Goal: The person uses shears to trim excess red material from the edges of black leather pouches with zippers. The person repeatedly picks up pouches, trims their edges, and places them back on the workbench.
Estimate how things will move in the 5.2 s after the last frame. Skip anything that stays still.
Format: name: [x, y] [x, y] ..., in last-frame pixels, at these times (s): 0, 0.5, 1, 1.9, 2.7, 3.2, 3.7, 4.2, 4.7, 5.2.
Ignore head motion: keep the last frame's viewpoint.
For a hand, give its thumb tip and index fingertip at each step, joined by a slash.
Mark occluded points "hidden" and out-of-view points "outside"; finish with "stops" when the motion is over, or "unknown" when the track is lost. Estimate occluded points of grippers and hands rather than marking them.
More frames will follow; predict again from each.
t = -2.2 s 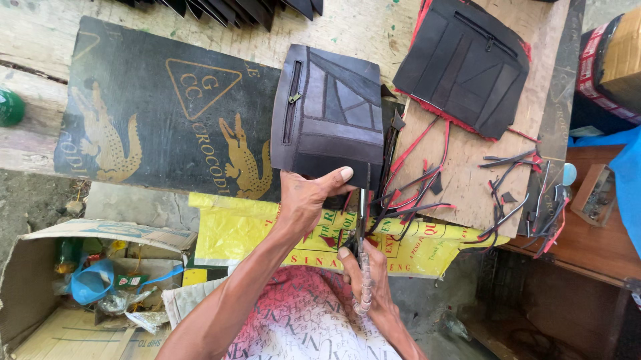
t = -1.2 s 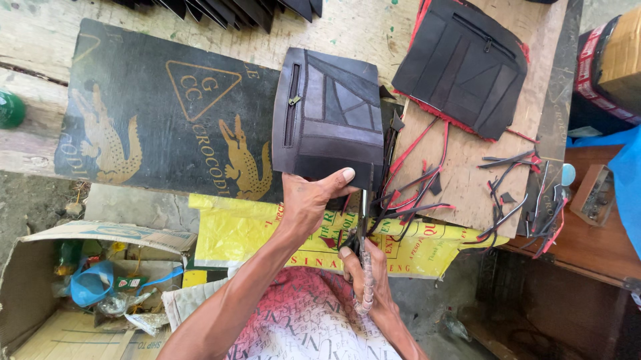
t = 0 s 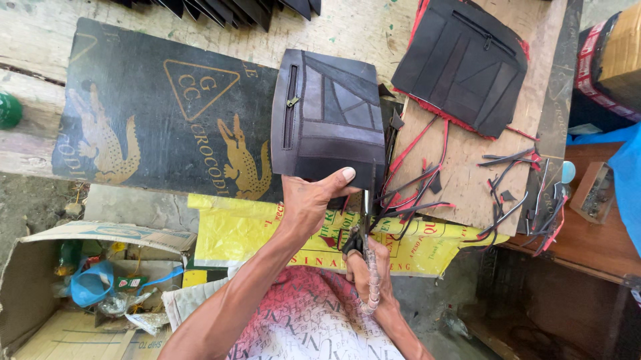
black patchwork leather pouch with zipper: [327, 118] [329, 118] [333, 121] [335, 126] [340, 126] [335, 117] [335, 118] [335, 116] [332, 113] [315, 101]
metal shears with wrapped handle: [365, 232] [366, 233] [367, 237] [366, 234] [366, 237] [365, 246] [364, 246] [364, 244] [357, 245] [340, 241]
left hand: [349, 171]/[336, 148] [348, 172]/[335, 147] [349, 174]/[338, 149] [349, 182]/[343, 162] [347, 181]/[341, 159] [344, 172]/[334, 144] [344, 172]/[337, 145] [341, 169]/[333, 142] [331, 174]/[333, 162] [370, 321]/[320, 239]
right hand: [351, 252]/[349, 258] [353, 256]/[353, 262] [357, 259]/[357, 266] [357, 254]/[354, 262] [355, 258]/[355, 268] [353, 266]/[352, 274] [353, 264]/[352, 277] [352, 262]/[354, 278] [345, 262]/[348, 281] [332, 258]/[336, 269]

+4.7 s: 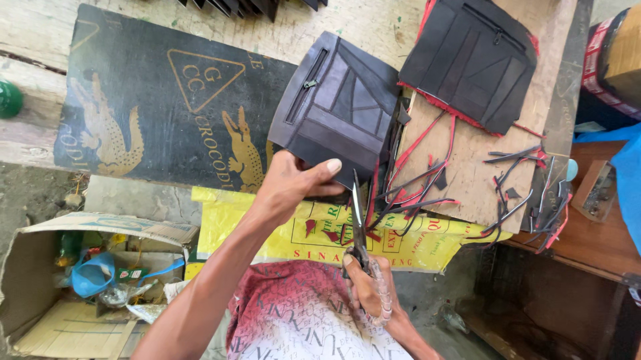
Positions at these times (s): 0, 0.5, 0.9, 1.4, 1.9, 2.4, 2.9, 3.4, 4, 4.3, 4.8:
black patchwork leather pouch with zipper: [338, 107] [320, 95] [320, 95] [315, 104] [325, 103] [327, 111] stops
metal shears with wrapped handle: [360, 242] [343, 237] [342, 234] [344, 244] [353, 246] [326, 237] [327, 231] stops
left hand: [335, 170]/[337, 157] [373, 318]/[323, 235] [369, 311]/[326, 234] [307, 159]/[311, 150] [294, 168]/[294, 145] [295, 183]/[293, 159] [294, 181]/[293, 161] [290, 175]/[292, 166] [294, 179]/[293, 167] [290, 171]/[292, 167] [295, 182]/[295, 166]
right hand: [347, 258]/[351, 278] [334, 254]/[338, 265] [334, 258]/[338, 266] [336, 271]/[341, 281] [342, 273]/[339, 276] [317, 261]/[322, 265] [316, 252]/[323, 263] stops

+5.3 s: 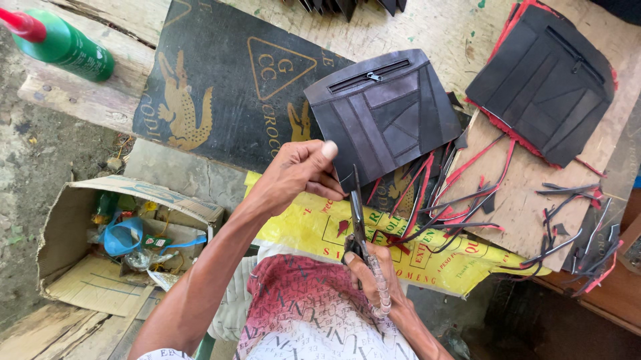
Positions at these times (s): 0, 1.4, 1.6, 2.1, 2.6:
black patchwork leather pouch with zipper: [383, 117] [382, 123] [381, 124] [381, 128] [376, 132]
metal shears with wrapped handle: [359, 234] [362, 238] [361, 239] [363, 248] [363, 253]
left hand: [334, 156]/[340, 168] [350, 194]/[341, 188] [351, 197]/[340, 191] [355, 206]/[342, 202] [354, 209]/[348, 203]
right hand: [348, 256]/[351, 266] [350, 258]/[348, 265] [349, 257]/[348, 266] [351, 270]/[349, 280] [352, 272]/[353, 281]

